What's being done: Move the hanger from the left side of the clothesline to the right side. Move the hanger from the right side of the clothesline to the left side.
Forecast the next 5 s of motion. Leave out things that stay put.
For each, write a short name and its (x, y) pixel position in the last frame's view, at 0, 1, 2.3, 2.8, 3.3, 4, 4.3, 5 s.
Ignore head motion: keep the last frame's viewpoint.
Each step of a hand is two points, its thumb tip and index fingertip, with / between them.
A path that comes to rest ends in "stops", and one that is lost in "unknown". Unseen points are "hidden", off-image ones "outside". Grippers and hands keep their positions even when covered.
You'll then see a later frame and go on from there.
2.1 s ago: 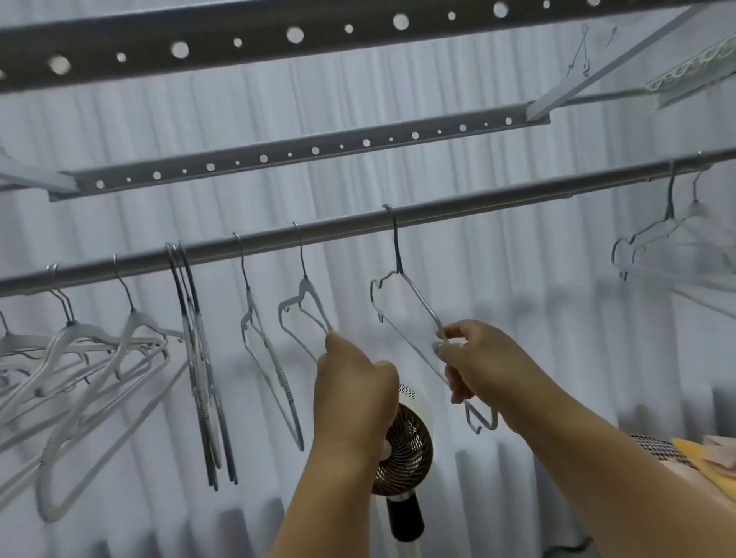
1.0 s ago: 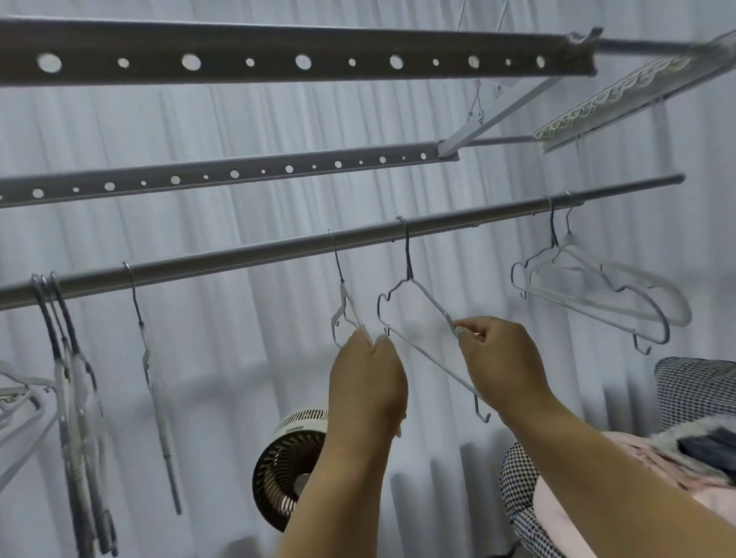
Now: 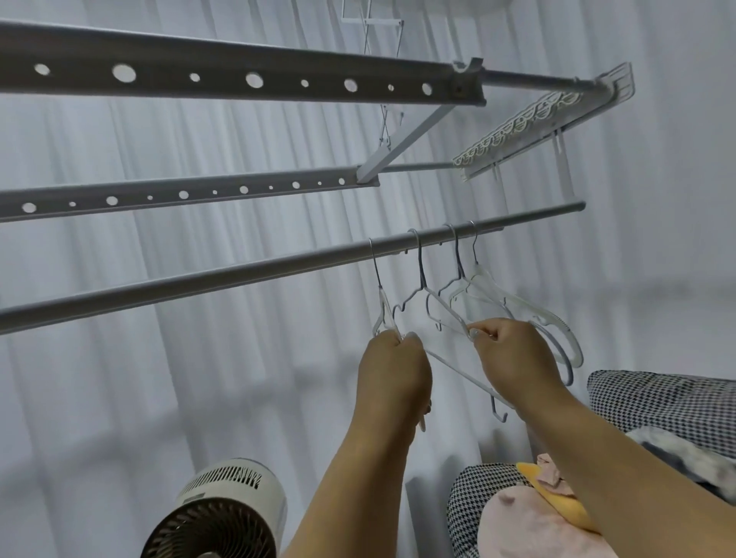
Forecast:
grey metal hanger with dark hook: (449, 343) (464, 337) (463, 343) (455, 341) stops
white plastic hanger: (389, 326) (415, 315) (423, 325) (423, 334) stops
left hand: (407, 338)/(419, 352) (443, 322)/(449, 333) (447, 311)/(448, 343) (298, 338)/(297, 349) outside outside outside outside
right hand: (480, 325)/(478, 338) (497, 320)/(486, 332) (485, 331)/(497, 315) (329, 357)/(337, 350) outside outside outside outside

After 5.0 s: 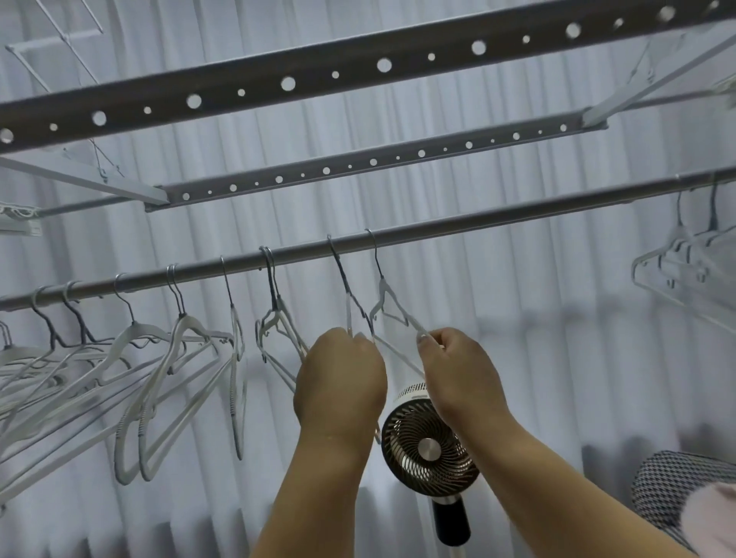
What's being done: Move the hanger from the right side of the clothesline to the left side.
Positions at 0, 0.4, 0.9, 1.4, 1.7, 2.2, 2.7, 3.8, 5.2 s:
white plastic hanger: (400, 330) (481, 315) (588, 296) (657, 280) (674, 277) (680, 276) (682, 275) (689, 276) (650, 289)
grey metal hanger with dark hook: (359, 326) (445, 315) (555, 300) (629, 282) (643, 281) (654, 279) (654, 280) (659, 279) (622, 306)
left hand: (348, 336)/(361, 362) (424, 316)/(441, 354) (523, 309)/(543, 338) (592, 302)/(615, 316) (607, 299)/(627, 314) (617, 296)/(635, 307) (621, 294)/(637, 308) (627, 288)/(641, 308) (402, 294)/(391, 320)
right hand: (425, 325)/(417, 349) (513, 309)/(514, 351) (635, 288)/(640, 332) (712, 273)/(715, 315) (727, 270)/(726, 310) (732, 267)/(727, 306) (735, 269)/(733, 307) outside/(731, 305) (455, 307)/(456, 313)

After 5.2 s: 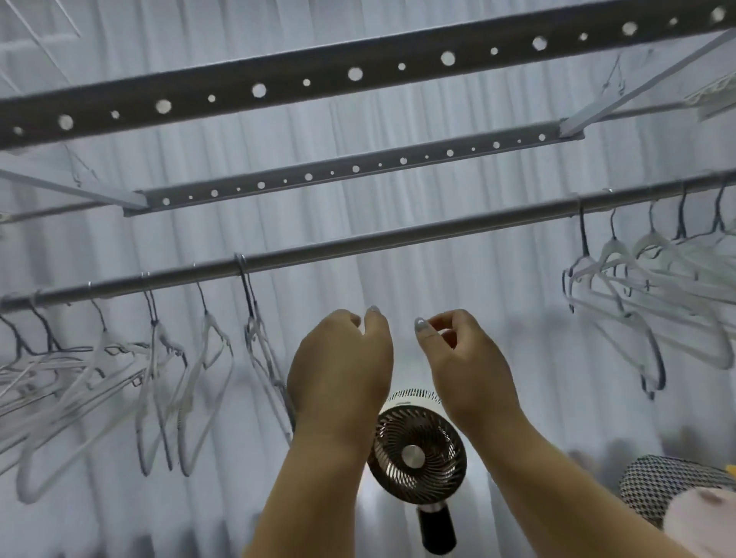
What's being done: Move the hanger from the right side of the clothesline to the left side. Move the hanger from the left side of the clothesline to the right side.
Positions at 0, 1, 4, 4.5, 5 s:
white plastic hanger: (273, 370) (234, 375) (576, 301) stops
grey metal hanger with dark hook: (265, 370) (229, 367) hidden (533, 301) (533, 302)
left hand: (368, 302)/(360, 327) (253, 389)/(271, 395) unknown
right hand: (420, 315)/(423, 321) (254, 389)/(255, 419) (622, 297)/(629, 340) (626, 296)/(622, 336) (624, 299)/(622, 339)

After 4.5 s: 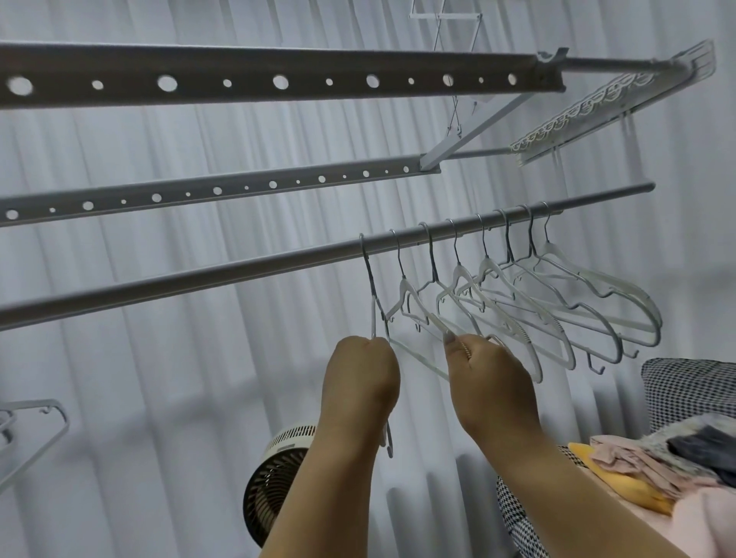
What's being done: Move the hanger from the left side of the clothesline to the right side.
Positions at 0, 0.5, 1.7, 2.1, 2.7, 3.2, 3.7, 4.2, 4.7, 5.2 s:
grey metal hanger with dark hook: (381, 334) (380, 334) (351, 364) stops
white plastic hanger: outside outside outside outside outside outside outside outside outside (110, 417)
left hand: (366, 371)/(368, 357) (370, 351)/(378, 366) (232, 357)/(232, 362) outside outside outside outside outside outside outside
right hand: (452, 325)/(453, 365) (450, 328)/(452, 368) (274, 383)/(293, 367) outside/(37, 482) outside outside outside outside outside (84, 444)/(100, 432)

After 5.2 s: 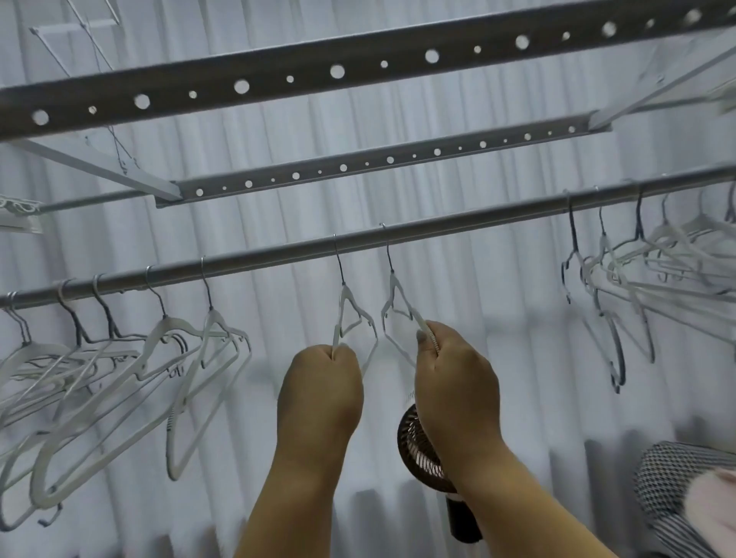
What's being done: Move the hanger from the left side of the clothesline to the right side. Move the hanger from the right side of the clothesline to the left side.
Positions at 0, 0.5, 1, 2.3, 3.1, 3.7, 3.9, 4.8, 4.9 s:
white plastic hanger: (405, 320) (512, 294) (550, 288) (569, 284) (579, 293) (542, 317) stops
white plastic hanger: (353, 328) (444, 309) (494, 297) (532, 288) (534, 296) (498, 318) stops
white plastic hanger: (207, 385) (207, 385) (207, 385) (207, 385) (207, 385) (207, 385) (207, 385) (209, 371) (209, 370)
white plastic hanger: (121, 403) (121, 403) (121, 403) (121, 403) (121, 403) (121, 403) (121, 403) (158, 377) (163, 376)
left hand: (335, 345)/(338, 379) (419, 324)/(436, 355) (470, 314)/(484, 340) (507, 309)/(518, 332) (500, 296)/(511, 336) (349, 322)/(369, 367) (270, 339)/(294, 385) (136, 379)/(159, 385) (140, 385)/(164, 397)
right hand: (422, 328)/(414, 326) (525, 306)/(516, 305) (566, 297)/(557, 291) (584, 294)/(577, 284) (577, 304)/(583, 311) (390, 346)/(389, 350) (312, 364)/(309, 383) (187, 382)/(179, 397) (188, 382)/(170, 404)

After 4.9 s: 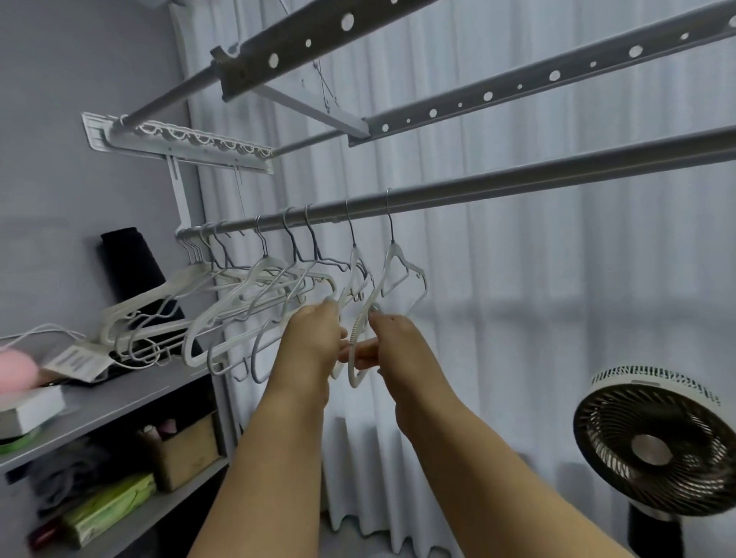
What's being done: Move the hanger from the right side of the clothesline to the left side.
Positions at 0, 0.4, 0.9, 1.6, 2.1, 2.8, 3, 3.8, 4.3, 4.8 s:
white plastic hanger: (388, 299) (397, 290) (428, 287) (525, 283) (612, 283) (692, 287) (707, 287) outside stops
white plastic hanger: (353, 297) (355, 293) (374, 289) (443, 288) (521, 283) (616, 274) (631, 273) (707, 271) (727, 269) outside
left hand: (335, 301)/(352, 315) (346, 303)/(359, 315) (349, 301)/(362, 317) (410, 299)/(423, 314) (479, 295)/(500, 315) (576, 289)/(598, 330) (595, 287)/(617, 330) (660, 288)/(684, 339) (679, 283)/(707, 336) (695, 294)/(719, 347)
right hand: (372, 306)/(356, 323) (376, 293)/(381, 300) (424, 300)/(424, 288) (525, 299)/(526, 281) (645, 300)/(637, 283) outside outside outside outside outside

